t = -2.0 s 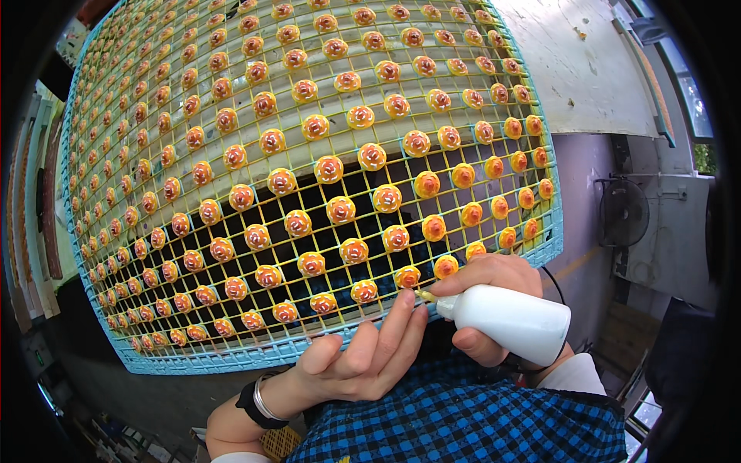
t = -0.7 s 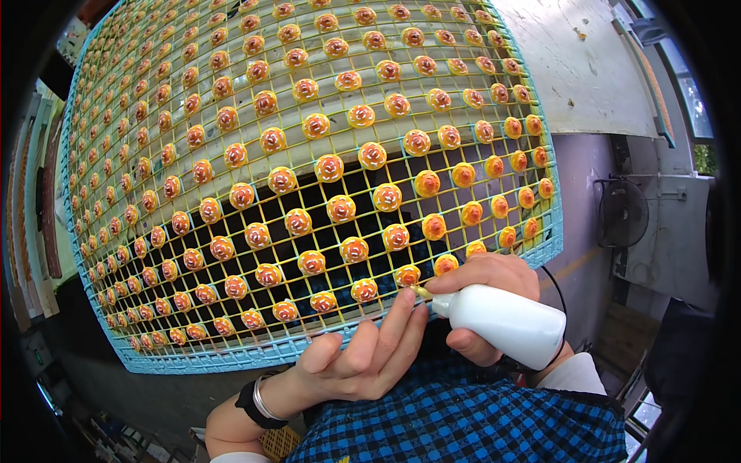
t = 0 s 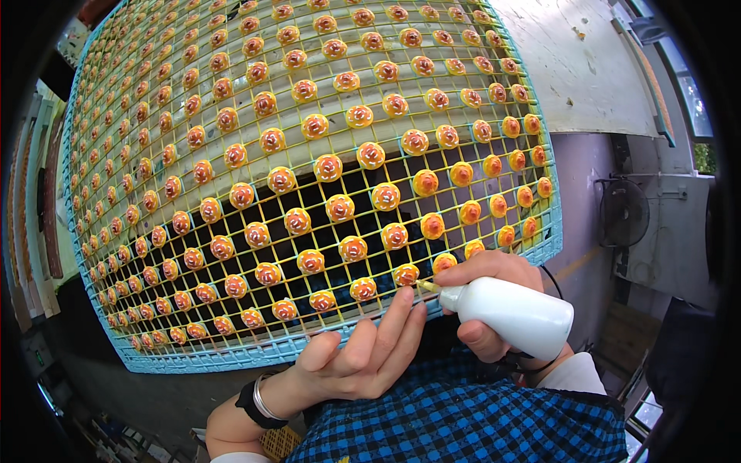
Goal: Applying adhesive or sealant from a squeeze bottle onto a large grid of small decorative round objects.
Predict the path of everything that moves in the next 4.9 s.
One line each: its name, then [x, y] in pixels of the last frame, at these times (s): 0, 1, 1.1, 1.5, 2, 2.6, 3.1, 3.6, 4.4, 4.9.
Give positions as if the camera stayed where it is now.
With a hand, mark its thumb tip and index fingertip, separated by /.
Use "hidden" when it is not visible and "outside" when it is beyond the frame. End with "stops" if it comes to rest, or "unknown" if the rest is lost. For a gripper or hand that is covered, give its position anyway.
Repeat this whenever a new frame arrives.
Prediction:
white squeeze bottle: [513, 316] [516, 319] [516, 319] [519, 317] [522, 314] [513, 323] [519, 323] [522, 319] [561, 223] [565, 219]
blue-framed grid tray of round ornaments: [254, 123] [254, 123] [254, 123] [254, 123] [254, 123] [254, 123] [254, 123] [254, 123] [251, 87] [234, 37]
left hand: [407, 330]/[414, 305] [405, 329]/[415, 304] [405, 329]/[415, 305] [406, 328]/[415, 304] [405, 329]/[415, 305] [405, 329]/[415, 305] [406, 330]/[415, 305] [405, 329]/[414, 304] [468, 316]/[472, 270] [450, 313]/[493, 287]
right hand: [448, 334]/[450, 281] [450, 343]/[453, 286] [449, 342]/[453, 286] [455, 340]/[457, 286] [459, 330]/[458, 281] [444, 345]/[451, 285] [453, 341]/[457, 288] [455, 336]/[459, 287] [508, 224]/[491, 191] [527, 222]/[497, 185]

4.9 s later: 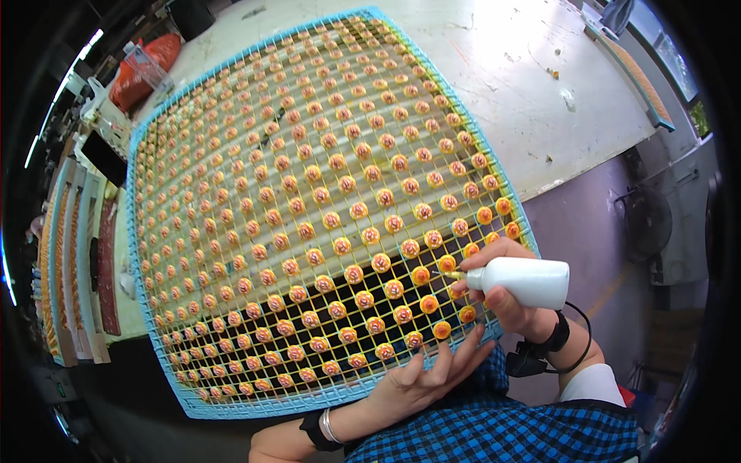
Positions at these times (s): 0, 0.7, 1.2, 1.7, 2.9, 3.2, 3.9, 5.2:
white squeeze bottle: [523, 281] [512, 302] [493, 290] [490, 293] [493, 296] [498, 296] [498, 291] [502, 288]
blue-framed grid tray of round ornaments: [276, 188] [289, 198] [292, 207] stops
left hand: [459, 363]/[489, 338] [444, 375]/[475, 351] [446, 379]/[456, 362] [456, 369]/[454, 357] stops
right hand: [487, 291]/[470, 266] [474, 321]/[462, 291] [447, 303]/[445, 286] [442, 308]/[441, 283] [444, 310]/[446, 290] [450, 306]/[451, 284] [448, 301]/[452, 283] [450, 295]/[451, 278]

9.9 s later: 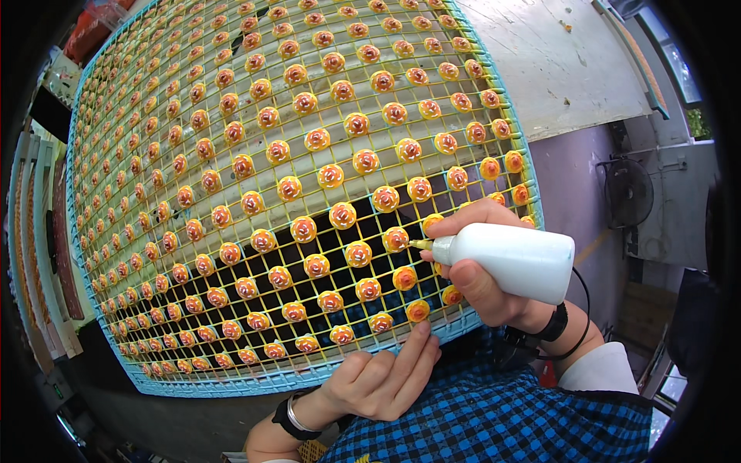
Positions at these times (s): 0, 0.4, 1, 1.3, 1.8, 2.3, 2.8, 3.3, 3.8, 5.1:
white squeeze bottle: [511, 262] [512, 264] [505, 265] [505, 267] [510, 267] [522, 291] [505, 296] stops
right hand: [440, 267]/[440, 243] [440, 271]/[439, 247] [431, 278]/[434, 246] [430, 280]/[431, 249] [438, 280]/[441, 246] [458, 311]/[448, 273] [440, 319]/[439, 281] [440, 319]/[439, 285] [446, 316]/[446, 287] [446, 317]/[449, 291]

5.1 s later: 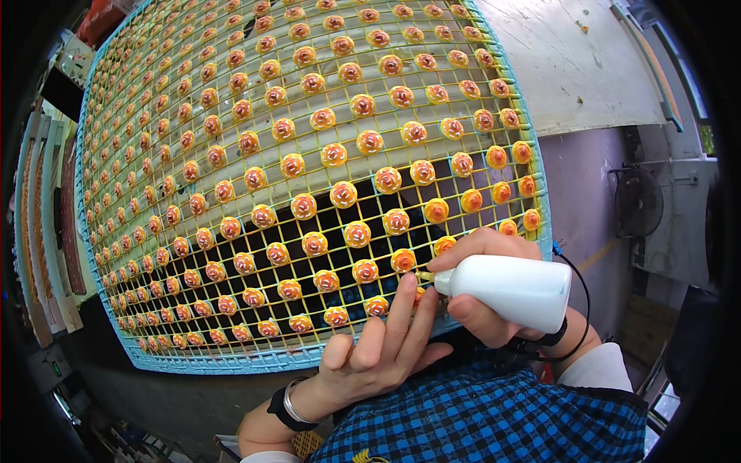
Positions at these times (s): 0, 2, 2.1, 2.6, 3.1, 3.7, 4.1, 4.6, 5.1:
right hand: [442, 305]/[448, 279] [448, 284]/[453, 262] [446, 284]/[454, 264] [442, 295]/[444, 270] [437, 293]/[440, 267] [441, 299]/[443, 266] [443, 304]/[441, 271] [444, 296]/[447, 266] [448, 302]/[450, 269]

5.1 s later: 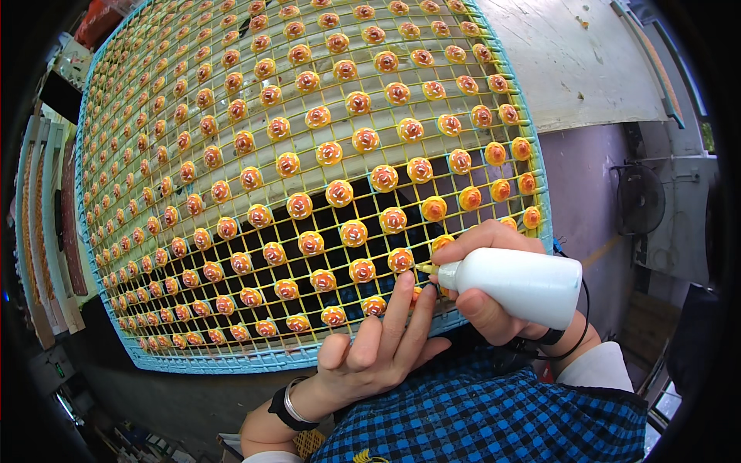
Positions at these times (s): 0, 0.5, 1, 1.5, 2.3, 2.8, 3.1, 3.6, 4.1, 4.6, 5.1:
white squeeze bottle: [518, 285] [518, 285] [514, 289] [520, 288] [517, 286] [575, 292] [577, 278] [593, 274] [550, 234] [527, 235] [524, 239]
left hand: [451, 337]/[423, 288] [451, 335]/[424, 288] [449, 334]/[424, 290] [450, 335]/[423, 289] [451, 335]/[424, 288] [449, 336]/[426, 289] [447, 338]/[422, 291] [467, 333]/[461, 289] [457, 334]/[454, 296] [464, 334]/[454, 296] [464, 334]/[455, 294]
right hand: [447, 301]/[449, 268] [448, 300]/[450, 273] [444, 304]/[449, 276] [449, 299]/[452, 273] [446, 294]/[453, 274] [536, 320]/[496, 254] [550, 301]/[513, 238] [588, 285]/[530, 220] [486, 244]/[485, 216] [465, 238]/[467, 213] [461, 245]/[464, 217]

